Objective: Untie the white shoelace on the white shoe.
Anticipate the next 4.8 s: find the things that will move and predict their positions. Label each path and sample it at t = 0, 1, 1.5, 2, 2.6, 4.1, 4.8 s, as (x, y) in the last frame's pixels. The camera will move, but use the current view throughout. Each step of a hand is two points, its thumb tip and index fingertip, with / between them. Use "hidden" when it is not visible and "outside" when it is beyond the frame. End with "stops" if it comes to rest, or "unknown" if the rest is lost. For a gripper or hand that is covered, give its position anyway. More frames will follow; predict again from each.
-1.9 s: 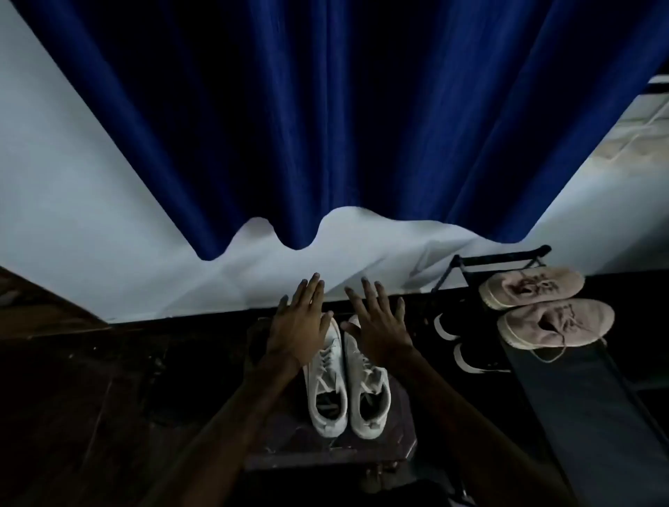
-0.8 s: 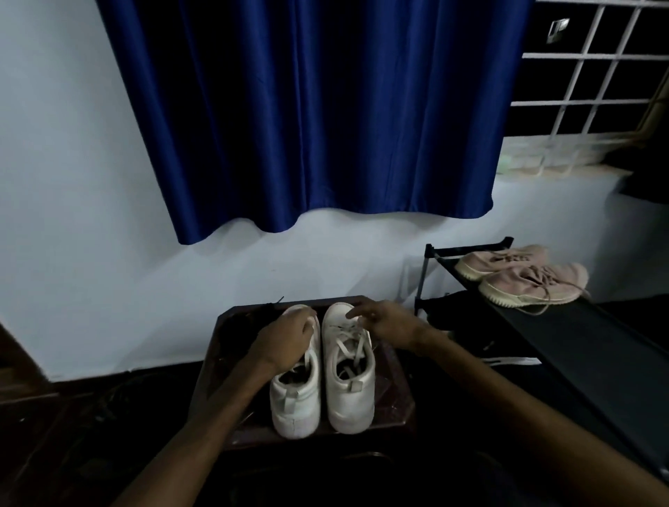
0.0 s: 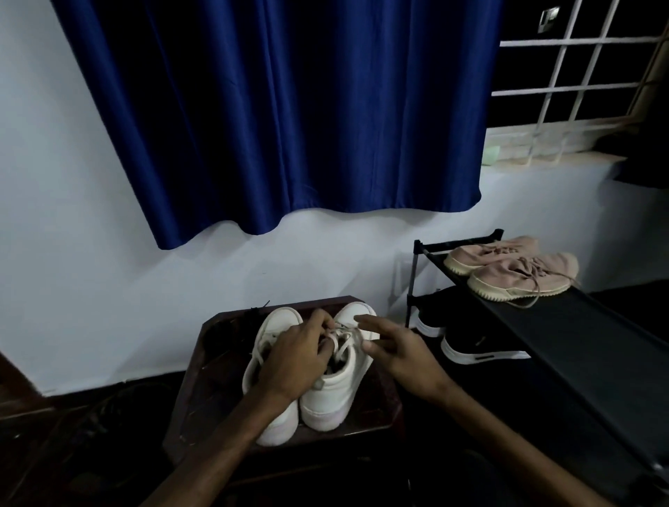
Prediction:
white sneaker: (339, 374) (334, 364) (348, 362) (329, 362) (335, 359) (337, 364) (332, 365)
white shoelace: (343, 338) (339, 324) (352, 330) (349, 328) (321, 325) (330, 324) (312, 333)
left hand: (332, 337)/(334, 325) (230, 233)/(229, 237) (320, 309)/(301, 289) (329, 335)/(337, 318) (301, 307)/(303, 302) (315, 281)/(308, 287) (290, 288)/(274, 279)
right hand: (362, 346)/(356, 322) (356, 233)/(347, 256) (364, 293)/(369, 284) (366, 326)/(351, 318) (360, 335)/(336, 327) (353, 331)/(344, 329) (332, 351)/(344, 337)

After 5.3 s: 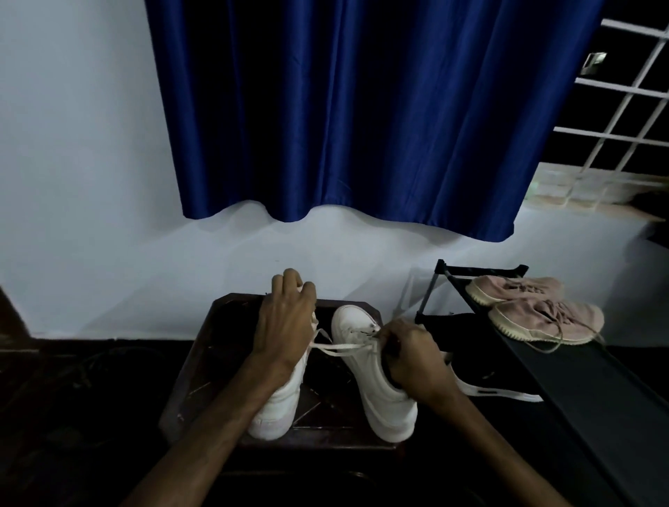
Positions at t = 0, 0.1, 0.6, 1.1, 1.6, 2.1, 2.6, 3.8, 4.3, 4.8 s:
white sneaker: (374, 374) (373, 375) (374, 376) (371, 377) (371, 375) (367, 382) (369, 379) (337, 384) (346, 386) (344, 387)
white shoelace: (340, 346) (340, 347) (368, 340) (365, 342) (370, 334) (387, 333) (365, 342) (375, 311) (389, 352) (348, 344)
left hand: (303, 314)/(305, 306) (319, 308)/(309, 298) (387, 375)/(374, 337) (382, 373)/(369, 333) (385, 367)/(371, 330) (383, 372)/(369, 334) (383, 370)/(367, 333) (349, 349)/(352, 340) (353, 356)/(356, 348) (341, 356)/(334, 343)
right hand: (392, 352)/(378, 346) (392, 350)/(378, 342) (387, 353)/(393, 344) (375, 345)/(372, 352) (382, 336)/(372, 325) (416, 311)/(417, 305) (380, 340)/(379, 336) (344, 260)/(346, 264) (387, 312)/(382, 311) (358, 360)/(361, 342)

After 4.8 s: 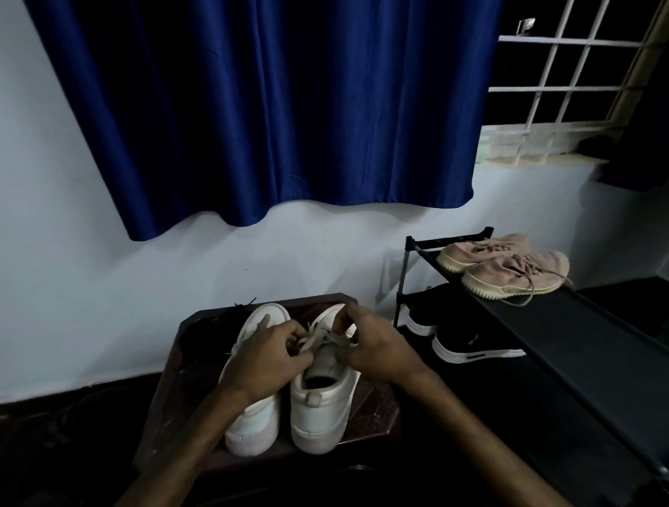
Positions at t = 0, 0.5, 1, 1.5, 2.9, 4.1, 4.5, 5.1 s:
white sneaker: (325, 382) (328, 378) (334, 361) (336, 364) (334, 358) (334, 359) (335, 358) (344, 354)
white shoelace: (322, 338) (318, 335) (324, 337) (327, 336) (353, 334) (352, 334) (365, 345) (377, 325)
left hand: (315, 351)/(308, 339) (318, 353)/(304, 345) (329, 360)/(312, 355) (357, 368)/(324, 349) (356, 371)/(340, 336) stops
right hand: (335, 351)/(335, 332) (334, 352)/(334, 341) (336, 331)/(336, 336) (338, 334)/(333, 334) (362, 342)/(367, 338) (353, 348)/(351, 351) (345, 338)/(344, 332) (370, 316)/(367, 320)

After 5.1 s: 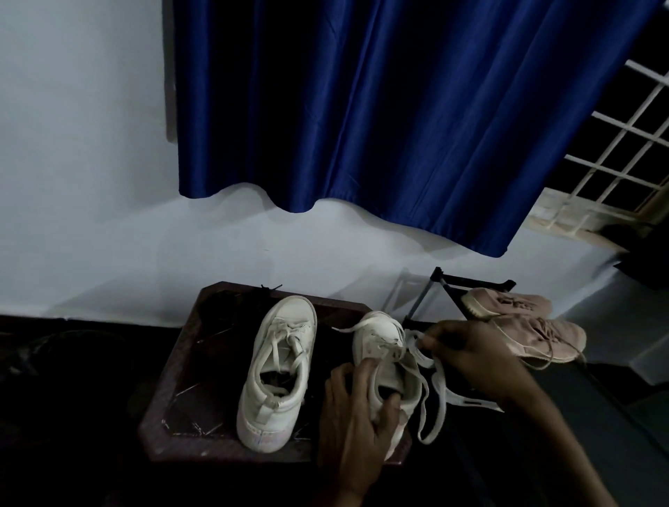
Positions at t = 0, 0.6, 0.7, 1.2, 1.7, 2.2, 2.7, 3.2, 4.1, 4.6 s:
white sneaker: (387, 376) (383, 376) (382, 377) (373, 380) (378, 377) (387, 387) (387, 397) (389, 398) (376, 400) (373, 398)
white shoelace: (416, 353) (377, 339) (376, 340) (372, 342) (380, 260) (375, 341) (389, 351) (402, 352) (401, 345) (380, 348)
left hand: (401, 397)/(382, 360) (410, 403)/(390, 386) (412, 409)/(389, 390) (414, 406)/(391, 413) (427, 417)/(399, 419) (408, 388)/(384, 380) (389, 376)/(370, 360) (388, 354)/(395, 335) (393, 347)/(385, 346) (368, 305)/(353, 321)
right hand: (422, 345)/(419, 349) (398, 350)/(396, 343) (391, 353)/(391, 346) (394, 367)/(395, 364) (398, 130)/(396, 140) (323, 295)/(306, 282) (393, 346)/(381, 340) (405, 364)/(411, 365) (398, 367)/(405, 355) (366, 402)/(394, 397)

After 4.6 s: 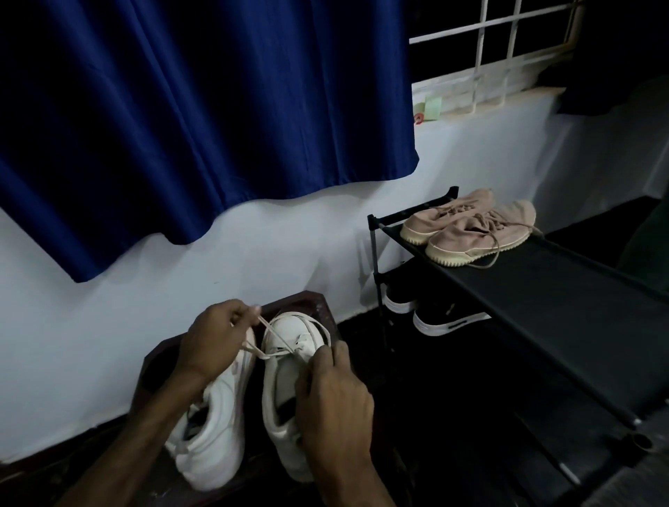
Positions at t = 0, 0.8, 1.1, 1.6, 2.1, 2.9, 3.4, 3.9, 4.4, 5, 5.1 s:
white sneaker: (293, 392) (288, 380) (276, 381) (280, 382) (279, 381) (278, 389) (280, 388) (274, 392) (278, 390) (284, 393) (284, 392)
white shoelace: (278, 343) (303, 339) (276, 336) (289, 341) (260, 334) (280, 341) (279, 345) (253, 342) (222, 356) (252, 355) (248, 355)
left hand: (262, 305)/(254, 328) (289, 337)/(290, 347) (256, 309)/(261, 313) (276, 351)/(290, 337) (236, 305)/(222, 305) (272, 336)/(270, 334) (278, 346)/(287, 333) (233, 313)/(229, 317) (182, 326)/(193, 325) (249, 369)/(234, 374) (253, 370)/(237, 375)
right hand: (293, 398)/(308, 383) (275, 380)/(287, 366) (274, 381)/(291, 380) (276, 377)/(289, 374) (276, 377)/(292, 374) (281, 373)/(300, 365) (280, 374)/(301, 365) (277, 365)/(301, 371) (285, 357)/(304, 363) (264, 348)/(271, 346) (259, 344)/(269, 352)

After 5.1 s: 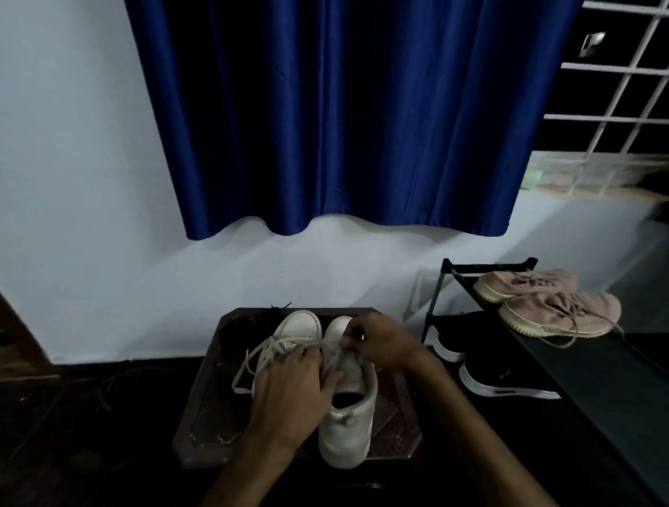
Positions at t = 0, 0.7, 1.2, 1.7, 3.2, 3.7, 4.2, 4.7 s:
white shoelace: (337, 348) (370, 329) (350, 316) (368, 338) (376, 341) (380, 340) (374, 341) (379, 339)
left hand: (343, 363)/(323, 362) (332, 332)/(333, 315) (336, 276)/(333, 274) (350, 344)/(354, 341) (355, 340)/(357, 337) (340, 362)/(352, 351) (349, 357)/(352, 355) (368, 342)/(364, 331)
right hand: (341, 342)/(347, 351) (403, 307)/(398, 303) (374, 325)/(382, 312) (355, 365)/(364, 370) (343, 387)/(364, 382) (370, 356)/(376, 354) (355, 376)/(370, 381) (381, 363)/(389, 375)

